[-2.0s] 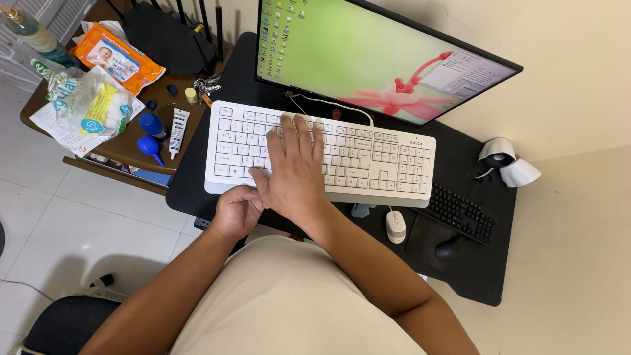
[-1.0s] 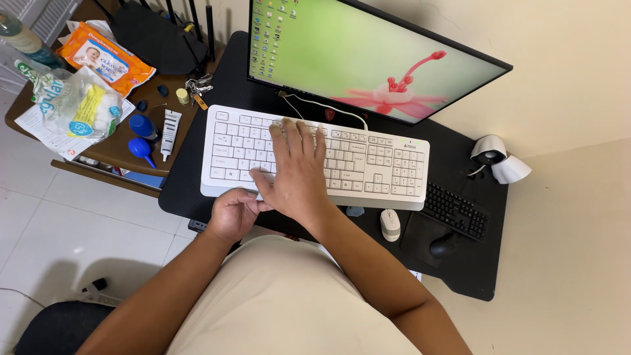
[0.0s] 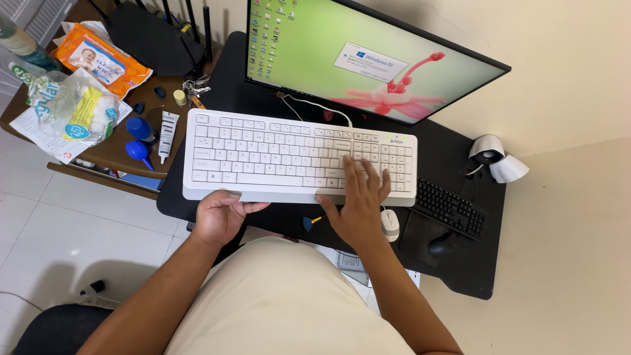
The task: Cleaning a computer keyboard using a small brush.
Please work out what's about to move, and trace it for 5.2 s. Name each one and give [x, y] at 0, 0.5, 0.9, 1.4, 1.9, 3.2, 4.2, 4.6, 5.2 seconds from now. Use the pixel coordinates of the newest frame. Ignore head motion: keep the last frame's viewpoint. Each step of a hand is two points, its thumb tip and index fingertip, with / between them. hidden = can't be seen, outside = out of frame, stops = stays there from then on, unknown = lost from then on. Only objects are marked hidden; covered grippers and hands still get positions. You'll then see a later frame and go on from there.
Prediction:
white computer keyboard: [301, 158] [291, 146] [289, 150] [297, 149] [305, 166] [309, 184] [306, 189] stops
small blue-bristled brush with yellow neck: [315, 220] [315, 220] [314, 218] [300, 222] [225, 168] [297, 147] [268, 155] [270, 147] [241, 173]
left hand: [234, 195]/[253, 170] [222, 186]/[237, 188] [220, 188]/[241, 167] [230, 192]/[243, 197] [233, 200]/[257, 186] [249, 204]/[260, 180] [240, 214]/[255, 190] [239, 217]/[262, 199] [238, 214]/[262, 200]
right hand: [320, 193]/[348, 158] [329, 224]/[324, 210] [326, 220]/[326, 214] [332, 221]/[329, 217] [259, 186]/[245, 164] [299, 168]/[288, 151] [288, 163]/[278, 150] [299, 147]/[290, 139] [271, 172]/[256, 167]

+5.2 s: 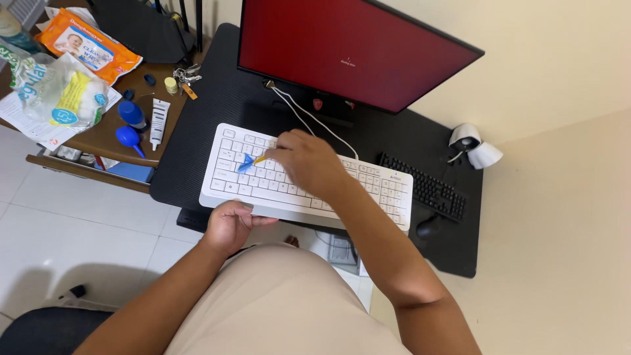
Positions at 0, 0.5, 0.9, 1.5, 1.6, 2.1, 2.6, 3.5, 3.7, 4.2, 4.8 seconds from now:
small blue-bristled brush with yellow neck: [261, 159] [269, 153] [277, 159] [293, 142] [304, 128] [303, 130] [305, 133] [304, 142] [290, 142] [280, 154] [259, 145]
left hand: [245, 206]/[267, 193] [252, 208]/[270, 188] [253, 210]/[270, 189] [249, 207]/[267, 185] [250, 207]/[266, 186] [249, 209]/[266, 189] [245, 203]/[260, 183] stops
right hand: [281, 162]/[267, 157] [284, 151]/[277, 149] [295, 151]/[287, 149] [307, 144]/[300, 141] [318, 132]/[312, 124] [318, 131]/[311, 125] [325, 135]/[315, 128] [320, 144]/[310, 138] [317, 140]/[307, 135] [299, 149]/[298, 147] [273, 148]/[276, 141]

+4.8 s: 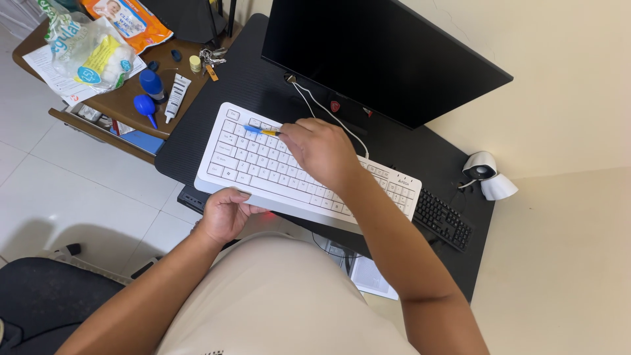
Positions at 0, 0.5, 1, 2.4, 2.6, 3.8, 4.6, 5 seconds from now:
white computer keyboard: [309, 172] [310, 172] [313, 178] [310, 179] [311, 177] [287, 163] [296, 169] [294, 170]
small blue-bristled brush with yellow neck: [269, 133] [252, 130] [259, 133] [302, 152] [281, 156] [316, 119] [278, 116] [300, 134]
left hand: [242, 193]/[261, 171] [244, 193]/[265, 175] [246, 197]/[266, 179] [239, 193]/[259, 170] [240, 192]/[260, 170] [274, 208]/[283, 211] [273, 209]/[296, 197] [271, 209]/[293, 199]
right hand: [282, 139]/[286, 132] [269, 134]/[272, 130] [281, 140]/[281, 135] [314, 153]/[321, 156] [292, 158]/[295, 153] [330, 126]/[337, 131] [294, 123]/[302, 125] [315, 135]/[324, 142]

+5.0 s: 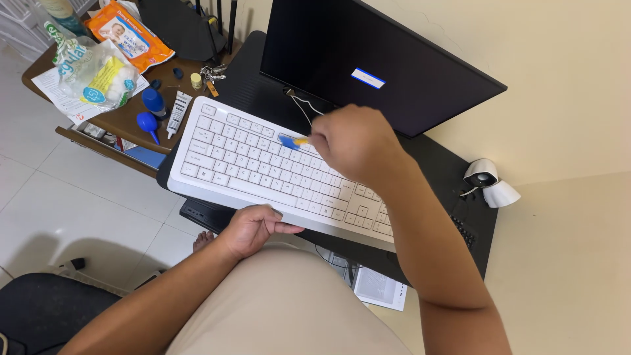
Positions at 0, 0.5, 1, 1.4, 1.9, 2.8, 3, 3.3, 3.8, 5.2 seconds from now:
small blue-bristled brush with yellow neck: [302, 141] [285, 150] [274, 145] [279, 147] [281, 143] [285, 151] [304, 127] [287, 151] [294, 153] [294, 158]
left hand: [274, 215]/[296, 205] [275, 213]/[280, 219] [277, 216]/[285, 219] [276, 215]/[283, 221] [276, 217]/[288, 219] [274, 217]/[284, 223] [274, 216]/[281, 223] [275, 218]/[285, 222] [276, 217]/[292, 218] [274, 220]/[285, 223]
right hand: [316, 142]/[325, 148] [293, 149]/[306, 155] [287, 150]/[288, 144] [288, 151]/[290, 146] [290, 148]/[293, 145] [294, 150]/[299, 147] [311, 129]/[316, 125] [296, 147]/[302, 145] [301, 151]/[308, 149] [303, 159]/[307, 154]

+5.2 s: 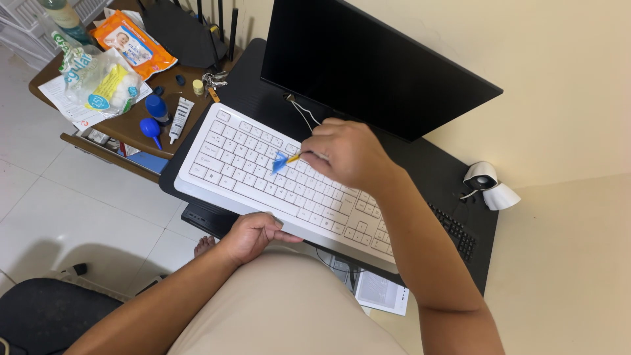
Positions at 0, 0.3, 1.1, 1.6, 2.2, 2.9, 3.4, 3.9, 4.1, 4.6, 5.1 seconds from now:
small blue-bristled brush with yellow neck: [293, 159] [289, 164] [315, 153] [316, 139] [300, 149] [309, 154] [311, 153] [318, 147] [310, 154] [310, 152] [311, 171]
right hand: [302, 160]/[306, 155] [304, 154]/[309, 151] [320, 155]/[326, 158] [323, 143]/[330, 141] [314, 145]/[319, 141] [318, 153]/[321, 150] [317, 154]/[323, 154] [321, 152]/[329, 154] [324, 147]/[328, 147] [323, 150]/[326, 149] [327, 164]/[330, 164]

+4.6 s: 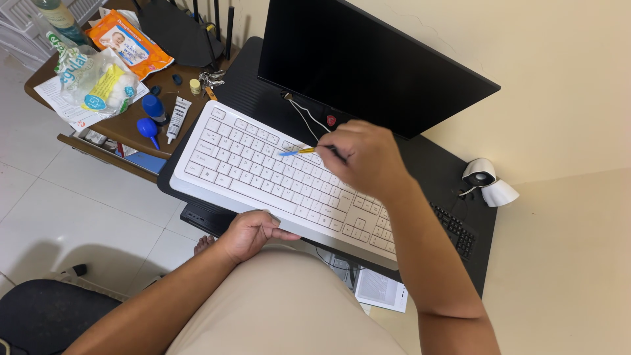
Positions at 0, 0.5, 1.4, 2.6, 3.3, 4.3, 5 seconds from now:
small blue-bristled brush with yellow neck: [307, 151] [309, 171] [303, 162] [334, 168] [313, 175] [317, 156] [336, 164]
right hand: [319, 149]/[323, 148] [324, 163]/[327, 163] [314, 157]/[319, 155] [342, 165]/[350, 170] [323, 172]/[326, 171] [329, 155]/[333, 156] [352, 163]/[356, 162]

